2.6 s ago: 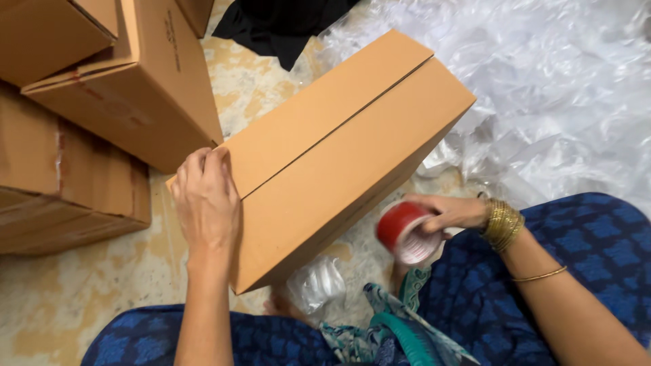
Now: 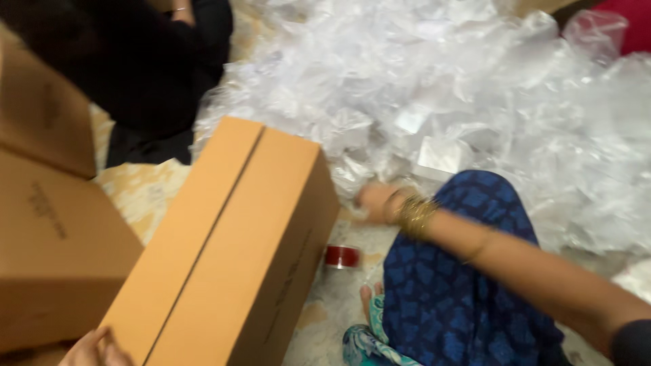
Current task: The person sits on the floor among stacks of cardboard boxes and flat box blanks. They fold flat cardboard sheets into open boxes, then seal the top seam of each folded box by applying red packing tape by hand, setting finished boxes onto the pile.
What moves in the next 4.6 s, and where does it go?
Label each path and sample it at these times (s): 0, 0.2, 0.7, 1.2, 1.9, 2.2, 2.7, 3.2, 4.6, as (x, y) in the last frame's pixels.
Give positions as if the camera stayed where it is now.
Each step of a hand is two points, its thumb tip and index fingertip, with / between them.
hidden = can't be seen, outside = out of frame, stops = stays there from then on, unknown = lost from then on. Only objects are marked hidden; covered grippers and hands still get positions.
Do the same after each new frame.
long brown cardboard box: (224, 254) (235, 264) (230, 266) (261, 229) (261, 229) (261, 229) (264, 243) (274, 206) (277, 193)
red packing tape roll: (343, 257) (331, 252) (243, 284) (141, 274) (124, 325) (133, 323) (161, 240) (144, 295) (141, 312)
left hand: (112, 343)/(105, 331) (127, 340)/(115, 324) (149, 326)/(137, 312) (104, 332)/(108, 313) (119, 345)/(132, 337) (113, 351)/(123, 349) (243, 353)/(148, 355) (178, 319)/(97, 309) (134, 355)/(140, 351)
right hand: (363, 225)/(366, 203) (339, 275)/(331, 232) (284, 249)/(243, 225) (173, 250)/(140, 231) (162, 290)/(112, 277) (175, 292)/(142, 270) (191, 225)/(178, 211) (153, 253)/(151, 251) (180, 282)/(134, 259)

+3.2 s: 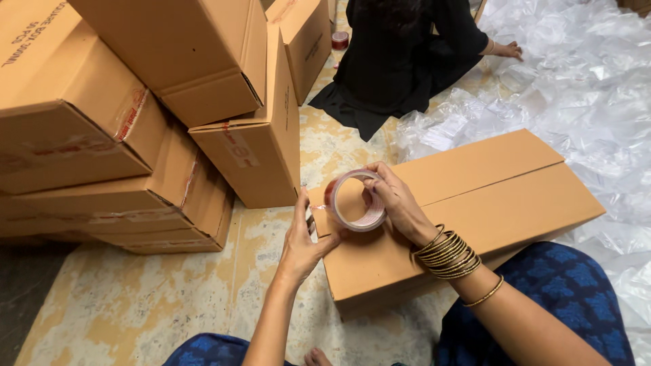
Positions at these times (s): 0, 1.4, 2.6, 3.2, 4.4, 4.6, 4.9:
long brown cardboard box: (458, 216) (452, 208) (452, 208) (452, 208) (424, 206) (421, 207) (415, 216)
red packing tape roll: (356, 201) (358, 210) (366, 205) (372, 202) (332, 167) (330, 167) (404, 165)
left hand: (343, 235)/(302, 187) (296, 234)/(296, 235) (295, 259)/(296, 260) (335, 269)/(316, 258) (294, 157)/(287, 148) (298, 166)/(284, 150) (303, 159)/(281, 147)
right hand: (371, 179)/(362, 178) (373, 213)/(365, 174) (386, 197)/(379, 182) (395, 191)/(384, 178) (354, 174)/(347, 152) (351, 173)/(345, 149) (416, 165)/(406, 137)

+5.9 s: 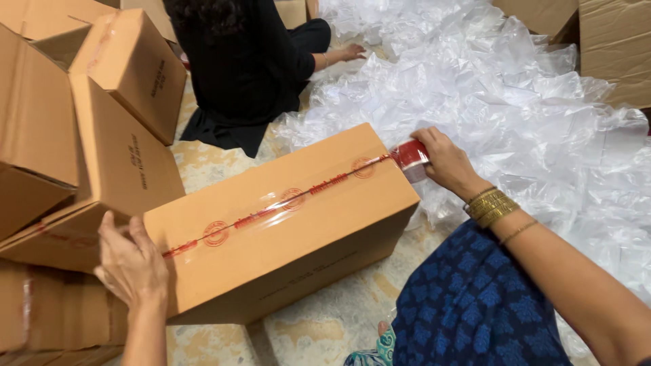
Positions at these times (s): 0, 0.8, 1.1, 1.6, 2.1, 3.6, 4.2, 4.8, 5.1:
long brown cardboard box: (285, 224) (271, 203) (242, 221) stops
red packing tape roll: (412, 161) (337, 303) (290, 317) (301, 317) (310, 319) (316, 318) (315, 330) stops
left hand: (138, 218)/(106, 211) (181, 249)/(191, 222) (290, 332)/(273, 318) (313, 331)/(312, 321) (308, 310)/(304, 322) (300, 310)/(297, 307) stops
right hand: (427, 160)/(413, 137) (353, 341)/(353, 291) (312, 348)/(302, 323) (321, 347)/(314, 323) (320, 334)/(324, 320) (400, 297)/(400, 297) (403, 299)/(403, 299) (406, 312)/(404, 305) (403, 314)/(401, 303)

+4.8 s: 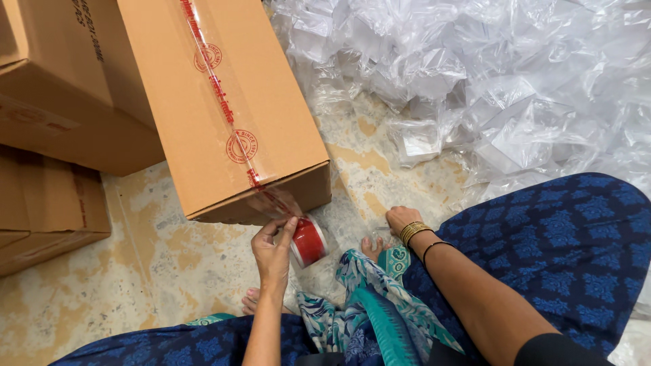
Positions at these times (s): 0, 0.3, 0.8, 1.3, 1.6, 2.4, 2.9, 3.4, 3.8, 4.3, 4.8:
red packing tape roll: (308, 241) (306, 240) (309, 238) (309, 236) (305, 237) (295, 243) (293, 242) (293, 239) (292, 239) (293, 237) (302, 251)
small metal blade: (382, 230) hidden hidden hidden hidden (338, 210) (327, 211) (330, 204) (306, 219) hidden hidden
left hand: (293, 221)/(294, 219) (292, 220)/(291, 220) (293, 219)/(293, 217) (293, 218)/(293, 216) (291, 217)/(291, 213) (289, 220)/(286, 215) (289, 216)/(286, 210) (289, 215)/(286, 209) (289, 213)/(288, 212) (290, 210)/(289, 205) (303, 223)/(302, 221)
right hand: (394, 230)/(394, 224) (391, 232)/(391, 222) (379, 228)/(379, 224) (380, 232)/(379, 225) (372, 213)/(370, 205) (347, 211)/(339, 206) (343, 221)/(325, 211) (341, 210)/(334, 217) (324, 222)/(311, 215) (300, 212)/(289, 209) (367, 201)/(360, 196)

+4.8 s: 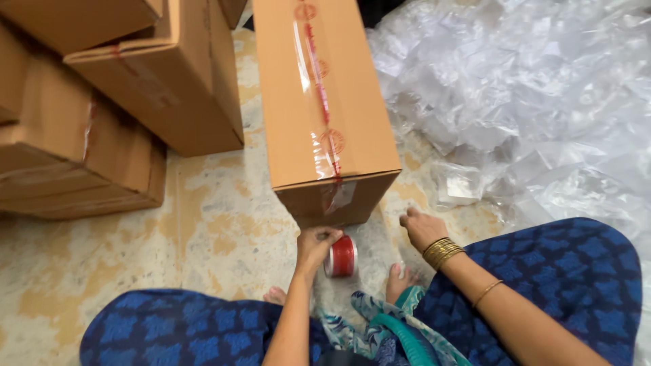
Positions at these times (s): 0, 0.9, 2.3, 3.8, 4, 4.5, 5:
red packing tape roll: (341, 256) (348, 262) (349, 263) (435, 208) stops
left hand: (340, 234)/(338, 233) (350, 235)/(347, 239) (349, 233)/(346, 237) (332, 248)/(333, 247) (329, 243)/(329, 241) (326, 222)/(324, 221) (315, 215)/(310, 234)
right hand: (404, 227)/(399, 220) (366, 236)/(364, 233) (364, 238)/(360, 234) (349, 235)/(344, 232) (349, 247)/(353, 235) (348, 224)/(352, 218) (347, 214)/(353, 211)

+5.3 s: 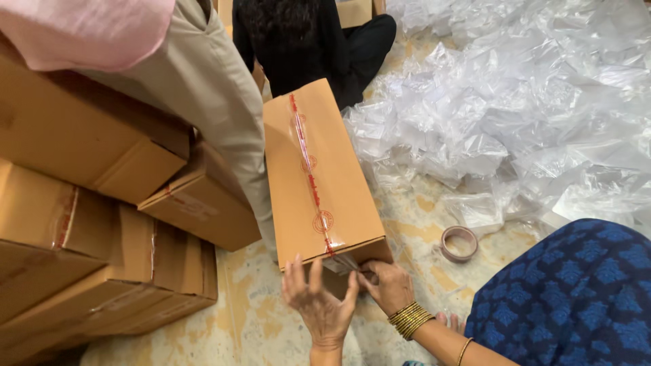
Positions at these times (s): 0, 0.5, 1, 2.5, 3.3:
long brown cardboard box: (320, 183) (321, 185) (329, 195) (342, 230) outside
left hand: (347, 273)/(311, 260) (351, 264)/(317, 228) (336, 254)/(322, 224) (246, 315)/(216, 303) outside
right hand: (360, 276)/(365, 270) (361, 270)/(364, 265) (408, 234)/(412, 228) (391, 215)/(388, 200) outside

